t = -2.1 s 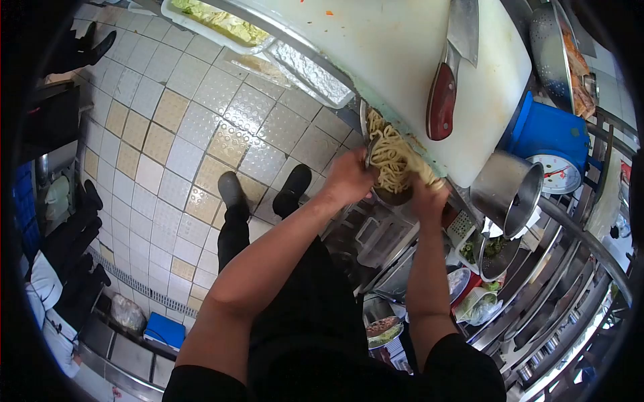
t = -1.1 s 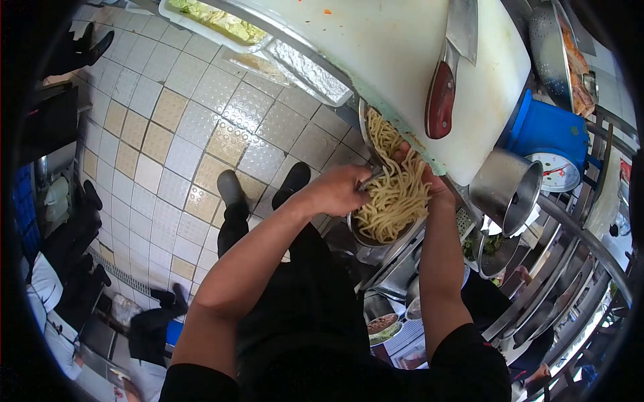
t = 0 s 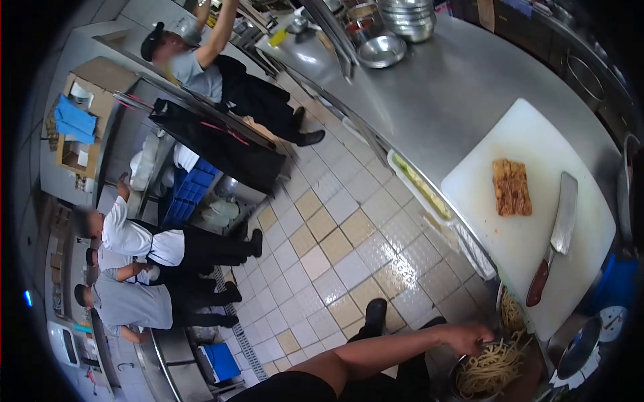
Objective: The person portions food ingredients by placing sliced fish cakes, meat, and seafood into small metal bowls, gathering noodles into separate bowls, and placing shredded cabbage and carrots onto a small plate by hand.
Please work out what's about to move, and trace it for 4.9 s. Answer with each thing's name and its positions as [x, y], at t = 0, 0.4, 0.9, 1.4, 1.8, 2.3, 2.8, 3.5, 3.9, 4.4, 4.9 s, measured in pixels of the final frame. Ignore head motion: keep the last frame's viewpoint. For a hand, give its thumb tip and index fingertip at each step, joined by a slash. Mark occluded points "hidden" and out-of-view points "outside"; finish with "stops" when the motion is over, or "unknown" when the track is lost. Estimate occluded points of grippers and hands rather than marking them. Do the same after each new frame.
small metal noodle bowl: [486, 374] [486, 366] [482, 357] [489, 345] [488, 349] [473, 352] [444, 333] [404, 310] [390, 295] [346, 267] [320, 228]
bunch of thick yellow noodles: [491, 368] [490, 357] [492, 347] [507, 334] [513, 337] [500, 343] [444, 323] [398, 304] [392, 290] [337, 261] [320, 228]
left hand: [479, 353]/[480, 348] [478, 347]/[480, 343] [475, 342]/[484, 339] [483, 334]/[489, 330] [479, 339]/[488, 336] [467, 338]/[464, 337] [438, 328]/[436, 326] [389, 307]/[392, 300] [373, 298]/[378, 288] [328, 274]/[325, 274] [291, 228]/[291, 226]
right hand: [533, 345]/[530, 344] [524, 337]/[521, 336] [517, 326]/[514, 323] [524, 312]/[524, 310] [530, 312]/[533, 312] [518, 332]/[526, 327] [435, 331]/[453, 327] [384, 317]/[394, 313] [380, 308]/[391, 298] [325, 285]/[326, 273] [391, 295]/[377, 274]

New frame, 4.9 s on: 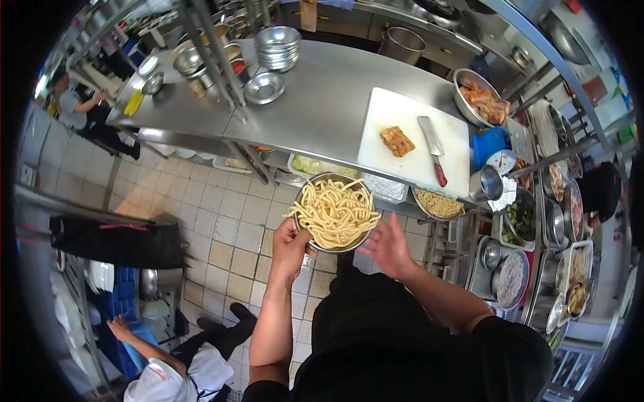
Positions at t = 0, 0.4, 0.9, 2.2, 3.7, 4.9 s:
small metal noodle bowl: [335, 213] [355, 197] [327, 123] [526, 135] [327, 129] [301, 111]
bunch of thick yellow noodles: [335, 213] [354, 197] [324, 115] [526, 134] [326, 130] [301, 111]
left hand: [313, 230]/[313, 228] [331, 207]/[333, 206] [311, 132]/[314, 130] [515, 134]/[510, 135] [321, 140]/[312, 129] [157, 94]/[160, 98]
right hand: [393, 216]/[372, 219] [372, 163]/[365, 157] [327, 134]/[334, 129] [539, 143]/[538, 148] [336, 112]/[337, 110] [313, 79]/[336, 78]

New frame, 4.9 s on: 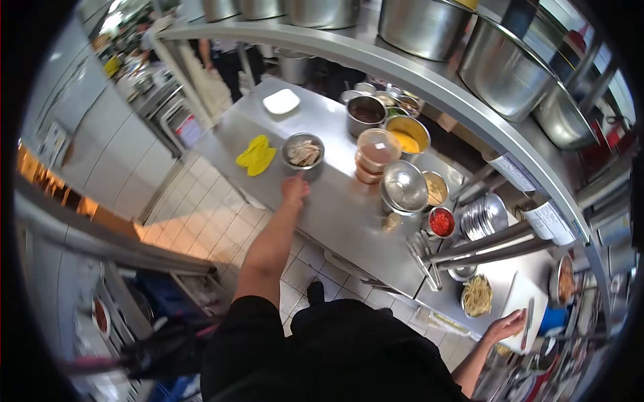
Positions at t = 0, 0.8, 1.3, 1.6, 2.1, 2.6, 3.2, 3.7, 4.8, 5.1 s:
small metal bowl of meat and seafood: [303, 153] [340, 220] [502, 341] [548, 346] [563, 341] [567, 333] [567, 335] [565, 334] [602, 316] [591, 330]
handful of round white fish cake slices: hidden hidden hidden hidden [574, 314] [554, 312] [553, 312] [552, 312] [600, 298] [587, 310]
left hand: [304, 173]/[304, 178] [304, 226]/[300, 224] [458, 320]/[460, 320] [518, 317]/[517, 317] [547, 311]/[543, 310] [547, 308]/[545, 310] [545, 314]/[545, 316] [547, 307]/[546, 307] [602, 281]/[602, 284] [590, 297]/[587, 301]
right hand: [520, 312]/[527, 311] [617, 212]/[608, 193] [617, 225]/[614, 198] unknown

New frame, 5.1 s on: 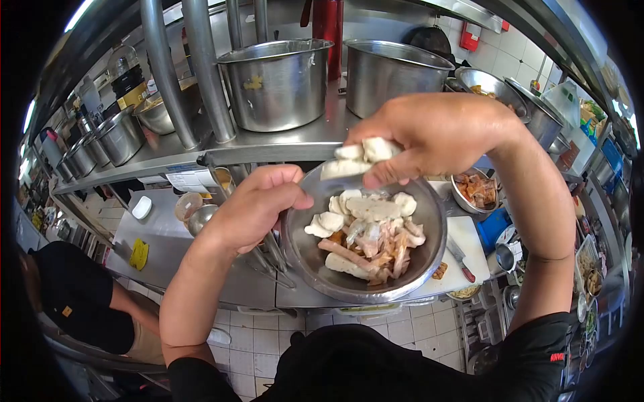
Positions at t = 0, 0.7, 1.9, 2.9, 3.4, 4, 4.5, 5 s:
small metal bowl of meat and seafood: [363, 230] [384, 234] [413, 256] [498, 227] [437, 290] [538, 257] [542, 246] [544, 245]
handful of round white fish cake slices: [337, 211] [355, 224] hidden hidden hidden hidden hidden hidden
handful of long white fish cake slices: [360, 159] [385, 208] [411, 240] [495, 213] [434, 285] [537, 251] [540, 241] [542, 240]
brown mushroom pieces: hidden hidden [475, 88] [506, 205] hidden hidden hidden hidden
handful of pale meat strips: hidden hidden hidden hidden hidden hidden [548, 222] [560, 211]
left hand: [310, 194]/[299, 203] [329, 221]/[323, 221] [370, 238]/[367, 238] [473, 211]/[470, 219] [418, 297]/[418, 297] [530, 255]/[530, 255] [535, 246]/[534, 246] [536, 244]/[535, 245]
right hand: [373, 187]/[373, 169] [401, 140]/[417, 134] [489, 93]/[490, 95] [565, 158]/[556, 161] [530, 278]/[526, 268] [544, 229]/[542, 212] [549, 228]/[548, 222] [557, 215]/[557, 210]

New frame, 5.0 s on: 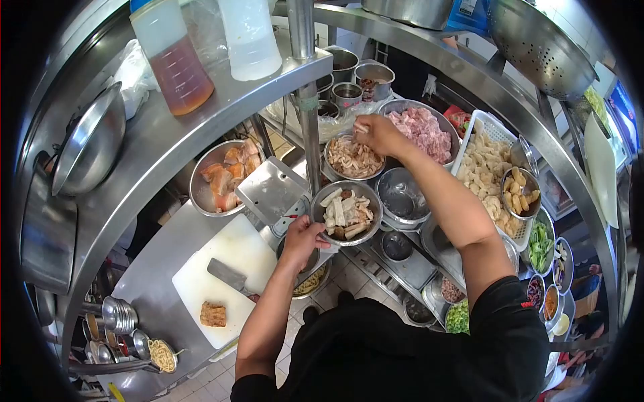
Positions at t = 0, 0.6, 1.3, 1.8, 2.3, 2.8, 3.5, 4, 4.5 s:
small metal bowl of meat and seafood: [346, 213] [351, 220] [333, 253] [362, 266] [394, 263] [363, 267] outside outside [140, 390]
handful of pale meat strips: [361, 128] [353, 223] [333, 254] [361, 267] [391, 266] [362, 270] outside outside [142, 390]
gray peeled shrimp: hidden hidden [453, 226] [472, 221] [398, 254] [367, 258] [221, 397] outside hidden
left hand: [322, 224]/[323, 227] [327, 231]/[325, 233] [303, 265]/[306, 262] [333, 272]/[333, 272] [361, 268]/[360, 269] [346, 287]/[344, 286] outside outside [151, 397]/[151, 398]
right hand: [358, 138]/[356, 129] [358, 203]/[359, 199] [462, 233]/[461, 228] [475, 222]/[472, 218] [437, 259]/[437, 246] [428, 263]/[425, 260] [228, 387]/[230, 384] [196, 344]/[191, 328] [190, 339]/[191, 334]

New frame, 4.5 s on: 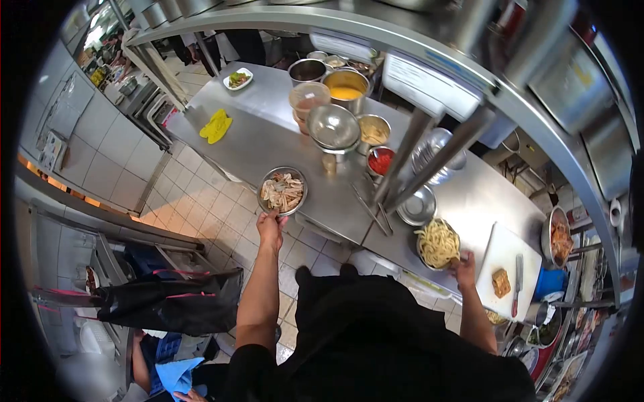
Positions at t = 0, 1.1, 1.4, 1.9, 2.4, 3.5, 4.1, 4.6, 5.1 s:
small metal noodle bowl: [438, 245] [293, 168] [287, 159] [293, 163] [293, 163] [293, 163] [293, 163] hidden hidden
small metal bowl of meat and seafood: [282, 191] [244, 136] [244, 136] [244, 136] [244, 136] [244, 136] hidden hidden hidden
small metal noodle bowl: [443, 151] [443, 151] [443, 151] [443, 151] [457, 148] [440, 347] [465, 337] [480, 332] [500, 328]
bunch of thick yellow noodles: [438, 243] [293, 167] [287, 155] [293, 163] [293, 163] [293, 163] [293, 163] hidden hidden
handful of pale meat strips: [282, 192] [244, 138] [244, 138] [244, 138] [244, 138] hidden hidden hidden hidden
left hand: [277, 208]/[276, 210] [281, 162]/[282, 150] [285, 173]/[291, 159] [277, 176]/[273, 157] [331, 240]/[319, 222] [420, 355]/[419, 358] [455, 343]/[454, 344] [472, 338]/[468, 339] [493, 334]/[489, 335]
right hand: [456, 258]/[458, 255] [315, 182]/[324, 177] [303, 179]/[303, 175] [452, 215]/[452, 214] [458, 156]/[461, 157] [451, 365]/[452, 360] [477, 306]/[479, 301] [503, 311]/[508, 302] [511, 328]/[519, 323]

